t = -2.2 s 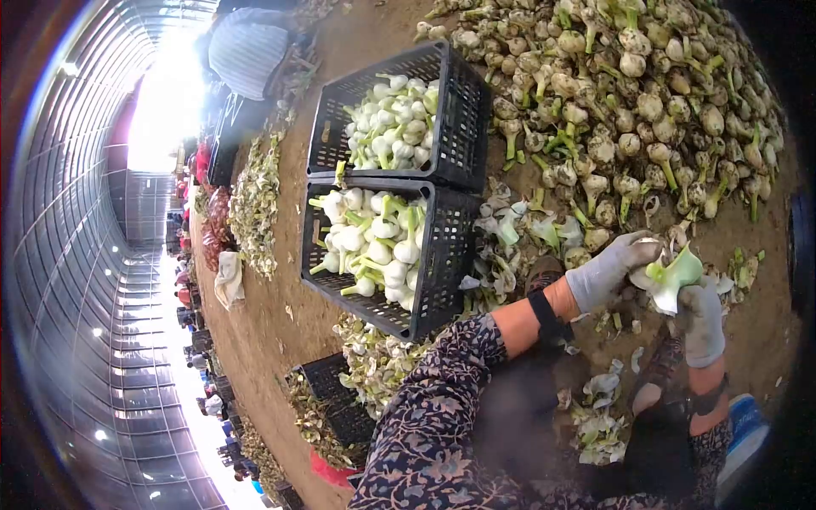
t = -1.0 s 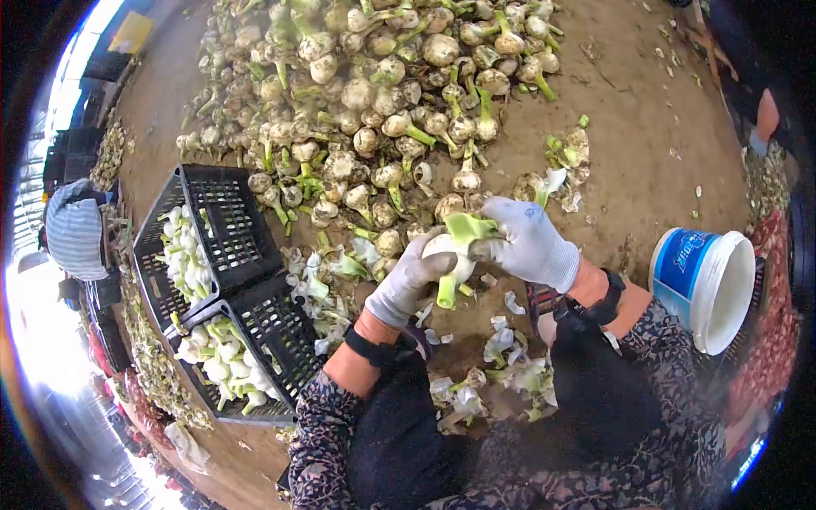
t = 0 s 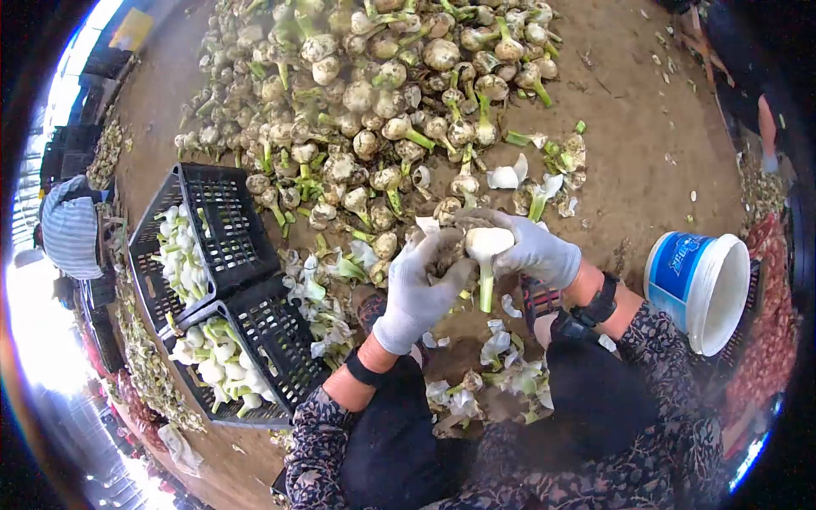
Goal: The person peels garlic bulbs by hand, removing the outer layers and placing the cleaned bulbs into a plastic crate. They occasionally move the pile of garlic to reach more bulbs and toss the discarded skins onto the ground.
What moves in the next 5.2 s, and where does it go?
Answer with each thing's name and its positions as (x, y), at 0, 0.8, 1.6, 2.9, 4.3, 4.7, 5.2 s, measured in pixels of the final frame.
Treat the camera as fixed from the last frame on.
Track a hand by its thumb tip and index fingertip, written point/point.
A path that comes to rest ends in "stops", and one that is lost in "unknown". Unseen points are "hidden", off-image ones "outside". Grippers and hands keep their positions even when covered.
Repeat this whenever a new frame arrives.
garlic bulb with green stalk: (487, 245) (491, 255) (458, 258) hidden hidden hidden hidden
garlic bulb with green stalk: hidden hidden hidden hidden (411, 256) (412, 252) (404, 235)
left hand: (462, 263)/(457, 233) (409, 230)/(412, 226) (458, 281)/(450, 252) (428, 242)/(418, 214) (436, 271)/(378, 215) (362, 225)/(425, 228) (409, 242)/(413, 216)
right hand: (488, 269)/(459, 219) (493, 285)/(461, 195) (465, 231)/(449, 195) (527, 189)/(532, 153) (435, 243)/(430, 237) (448, 235)/(429, 233) (451, 241)/(437, 241)

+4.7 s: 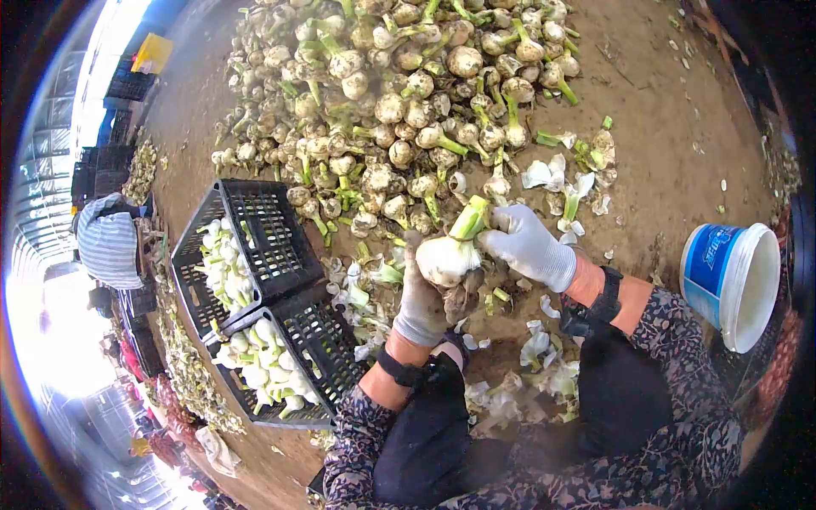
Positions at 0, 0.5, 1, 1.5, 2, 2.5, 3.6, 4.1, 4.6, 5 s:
garlic bulb with green stalk: (449, 256) (440, 240) (474, 270) (464, 250) (498, 292) (477, 248) (408, 243) hidden hidden hidden
left hand: (401, 233)/(460, 233) (446, 247)/(449, 222) (457, 268)/(479, 246) (469, 256)/(465, 230) (489, 294)/(506, 266) (465, 247)/(478, 235) (495, 310)/(493, 301) (422, 293)/(417, 275) (442, 278)/(421, 264) (447, 261)/(448, 252)
right hand: (482, 239)/(465, 238) (485, 244)/(472, 245) (553, 185)/(546, 154) (491, 262)/(487, 248) (479, 238)/(482, 231) (505, 272)/(473, 255) (435, 208)/(426, 205) (500, 178)/(495, 189) (562, 198)/(555, 169) (549, 206)/(549, 196)

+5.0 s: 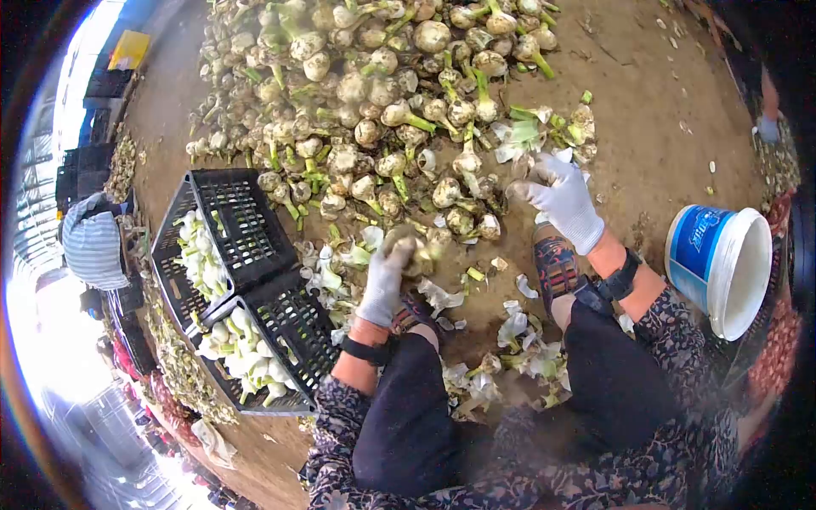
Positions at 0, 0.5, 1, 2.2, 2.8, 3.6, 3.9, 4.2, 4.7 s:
garlic bulb with green stalk: (411, 251) (425, 215) (430, 245) (409, 236) (421, 242) (450, 272) (451, 267) (412, 226) (399, 236)
left hand: (413, 242)/(416, 232) (437, 231)/(429, 205) (436, 251)/(424, 223) (395, 237)/(413, 215) (394, 233)/(425, 216) (457, 276)/(465, 235) (446, 270)/(465, 249) (406, 229)/(408, 205) (363, 228)/(405, 219)
right hand: (518, 183)/(519, 172) (453, 213)/(435, 196) (464, 213)/(443, 206) (456, 201)/(449, 193) (461, 232)/(453, 215) (455, 224)/(458, 217) (469, 178)/(436, 153) (453, 233)/(429, 204) (468, 209)/(442, 192)

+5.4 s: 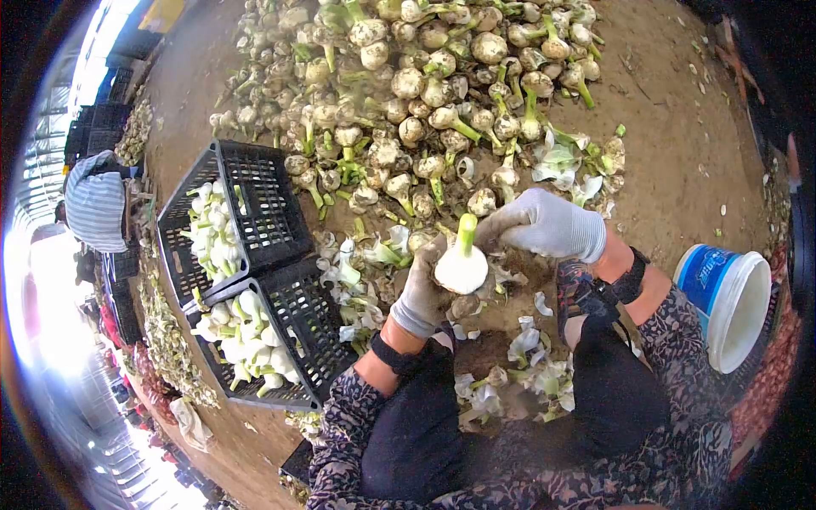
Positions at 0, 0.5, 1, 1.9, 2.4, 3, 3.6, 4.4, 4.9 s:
garlic bulb with green stalk: (462, 266) (459, 249) (457, 257) (471, 253) (469, 248) (481, 261) (450, 239) (457, 245) (361, 260)
left hand: (421, 237)/(479, 242) (438, 230)/(461, 212) (416, 223)/(470, 232) (468, 278)/(472, 218) (481, 268)/(463, 220) (486, 283)/(478, 228) (435, 226)/(450, 216) (437, 225)/(457, 208) (332, 251)/(354, 206)
right hand: (504, 240)/(474, 233) (482, 244)/(474, 232) (484, 237)/(481, 232) (508, 175)/(502, 170) (497, 244)/(492, 229) (493, 227)/(496, 220) (486, 264)/(480, 258) (511, 283)/(495, 279) (639, 127)/(636, 115)

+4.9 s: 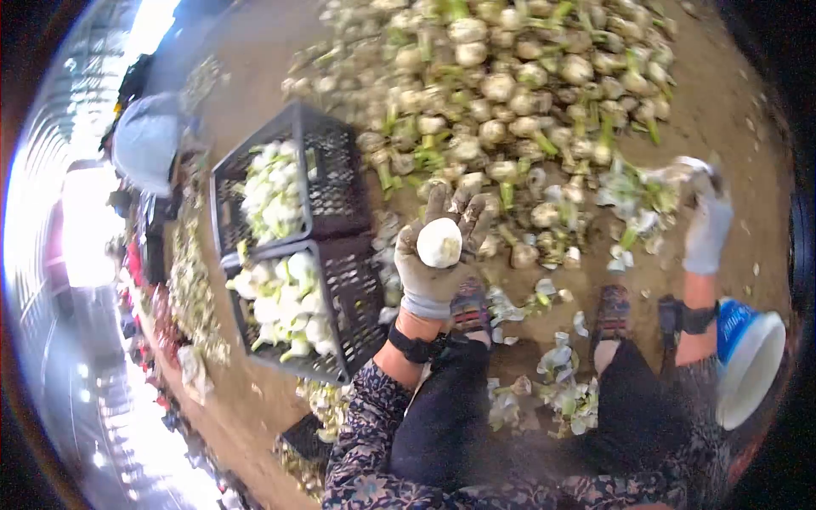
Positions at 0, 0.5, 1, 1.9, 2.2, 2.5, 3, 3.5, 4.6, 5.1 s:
small garlic bulb with thin stalk: hidden hidden hidden (538, 220) (545, 225) (536, 234) (539, 237) (548, 250) (554, 264) (542, 235)
left hand: (414, 228)/(441, 190) (248, 303)/(248, 287) (496, 254)/(492, 239) (522, 204)/(542, 195) (563, 249)/(528, 195) (558, 259)/(526, 204) (518, 206)/(558, 228) (534, 224)/(550, 218) (542, 232)/(550, 259) (549, 252)/(544, 210)
right hand: (700, 172)/(699, 161) (652, 196)/(642, 187) (646, 208)/(652, 217) (566, 242)/(552, 216) (569, 232)/(554, 222) (588, 231)/(580, 219) (569, 232)/(559, 221) (571, 261)/(565, 247) (573, 257)/(572, 245) (568, 245)/(572, 242)

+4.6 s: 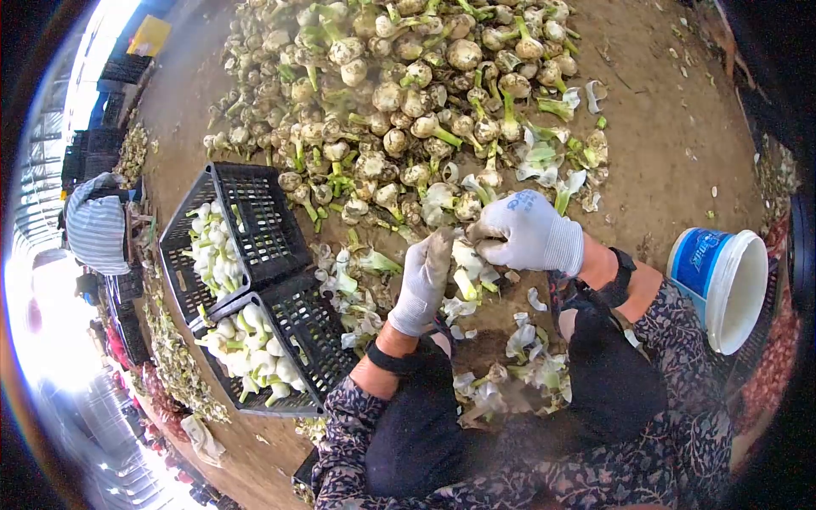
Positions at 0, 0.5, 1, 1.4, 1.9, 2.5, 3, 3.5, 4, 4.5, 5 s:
small garlic bulb with thin stalk: (468, 259) (448, 234) (406, 260) (437, 220) (454, 226) (445, 276) (412, 270) (433, 263) (456, 277) (452, 277) (450, 296)
large garlic bulb with green stalk: hidden hidden hidden (470, 204) (489, 199) (452, 225) (440, 240) (454, 236) (468, 220) (456, 232) (475, 258)
left hand: (443, 233)/(465, 254) (459, 249)/(445, 209) (384, 249)/(393, 197) (453, 213)/(450, 202) (473, 208)/(463, 186) (461, 246)/(447, 209) (449, 262)/(423, 229) (470, 257)/(431, 224) (423, 214)/(467, 210) (441, 232)/(464, 218) (465, 258)/(480, 235)
right hand: (486, 246)/(484, 235) (477, 237)/(481, 233) (567, 153)/(568, 149) (593, 144)/(595, 133) (572, 179)/(568, 158) (492, 234)/(469, 194) (485, 211)/(479, 195) (464, 230)/(465, 222) (498, 204)/(487, 205) (497, 231)/(487, 233) (519, 223)/(517, 198)

